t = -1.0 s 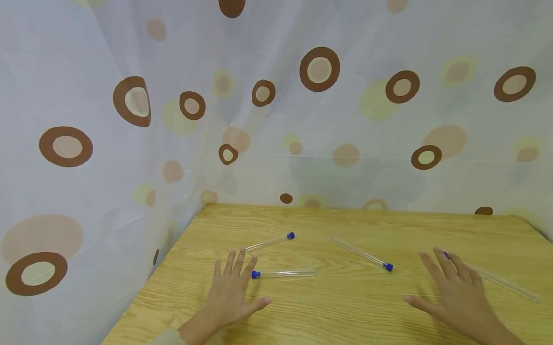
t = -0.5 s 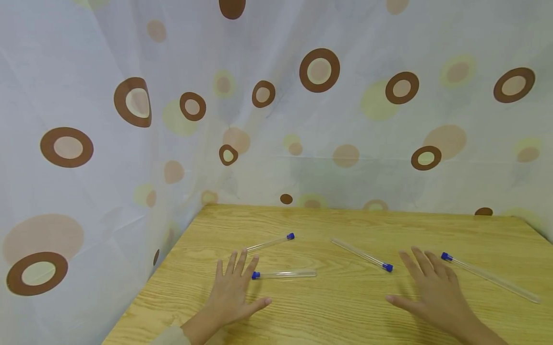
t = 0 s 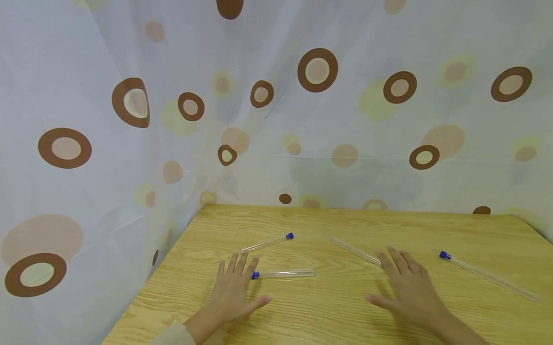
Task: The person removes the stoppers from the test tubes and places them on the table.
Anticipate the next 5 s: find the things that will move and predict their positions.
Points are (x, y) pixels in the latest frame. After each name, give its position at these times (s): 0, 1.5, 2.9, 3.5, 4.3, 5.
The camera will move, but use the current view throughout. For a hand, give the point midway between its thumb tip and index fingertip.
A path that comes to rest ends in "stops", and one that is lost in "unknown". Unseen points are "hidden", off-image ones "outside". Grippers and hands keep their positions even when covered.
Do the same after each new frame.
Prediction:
left hand: (272, 272) (268, 270) (264, 271) (260, 274) (262, 273) (265, 269)
right hand: (373, 269) (324, 270) (313, 275) (312, 273) (314, 271) (319, 276)

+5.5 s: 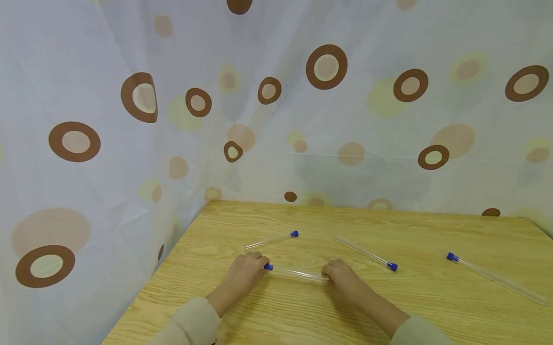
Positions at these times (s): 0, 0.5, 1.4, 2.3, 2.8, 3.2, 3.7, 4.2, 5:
clear test tube: (299, 274) (305, 275) (315, 274) (319, 263) (319, 263) (316, 266) (314, 267) (315, 269) (309, 275)
blue test tube stopper: (268, 267) (274, 267) (285, 264) (289, 245) (290, 243) (288, 245) (289, 242) (293, 237) (313, 234)
left hand: (274, 265) (281, 265) (289, 262) (311, 266) (314, 259) (317, 257) stops
right hand: (328, 277) (336, 280) (346, 281) (346, 276) (346, 278) (342, 281) (337, 286) (335, 285) (356, 265)

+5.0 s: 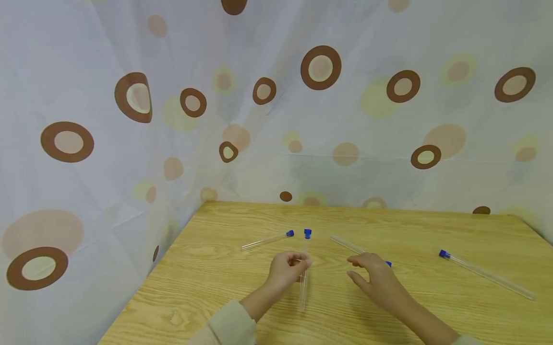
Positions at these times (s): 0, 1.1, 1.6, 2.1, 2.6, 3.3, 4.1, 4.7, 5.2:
clear test tube: (304, 274) (307, 276) (315, 280) (315, 277) (317, 277) (327, 275) (331, 276) (334, 275) (336, 276)
blue test tube stopper: (308, 233) (342, 269) (349, 277) (352, 280) (354, 279) (360, 278) (366, 279) (369, 280) (371, 280)
left hand: (316, 257) (324, 277) (329, 278) (332, 275) (330, 275) (320, 272) stops
right hand: (350, 263) (351, 265) (353, 274) (354, 277) (354, 278) (362, 278) (366, 278) stops

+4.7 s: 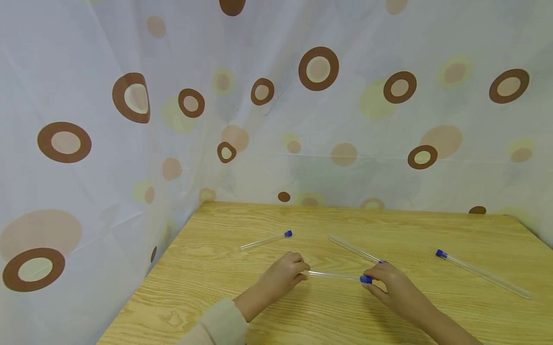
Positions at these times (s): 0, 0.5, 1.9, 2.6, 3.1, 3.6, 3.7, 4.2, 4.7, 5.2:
blue test tube stopper: (366, 280) (368, 280) (371, 280) (374, 279) (374, 279) (374, 281) (375, 282) (375, 285) (376, 285) (378, 282)

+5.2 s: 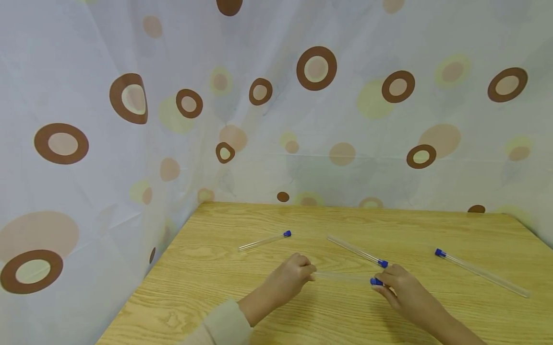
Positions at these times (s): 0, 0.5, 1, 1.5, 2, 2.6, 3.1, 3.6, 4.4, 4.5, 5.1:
clear test tube: (339, 277) (340, 275) (340, 275) (340, 276) (335, 275) (332, 277) (331, 277) (329, 277) (326, 279) stops
blue test tube stopper: (377, 282) (380, 278) (380, 280) (382, 283) (390, 280) (396, 281) (397, 284) (397, 286) stops
right hand: (375, 282) (377, 276) (379, 282) (381, 283) (389, 279) (395, 278) (396, 283) stops

